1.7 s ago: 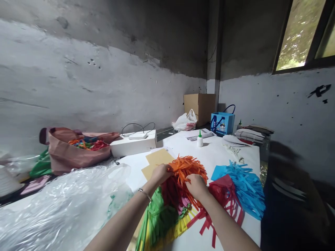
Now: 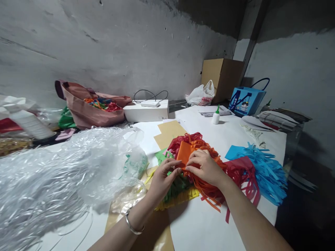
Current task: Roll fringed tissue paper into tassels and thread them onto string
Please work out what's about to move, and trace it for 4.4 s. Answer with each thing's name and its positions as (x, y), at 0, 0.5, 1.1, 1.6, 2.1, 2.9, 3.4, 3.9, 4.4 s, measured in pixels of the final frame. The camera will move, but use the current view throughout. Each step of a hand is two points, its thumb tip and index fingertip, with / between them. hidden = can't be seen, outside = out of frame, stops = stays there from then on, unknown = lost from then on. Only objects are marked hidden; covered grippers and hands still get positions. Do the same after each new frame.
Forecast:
left hand: (180, 168)/(183, 162) (180, 168)/(183, 164) (182, 170)/(184, 168) (181, 170)/(183, 170) stops
right hand: (186, 167)/(187, 170) (188, 164)/(189, 168) (187, 166)/(189, 170) (192, 167)/(191, 168) (193, 165)/(192, 168) (190, 163)/(189, 166) (244, 126)/(247, 123) unknown

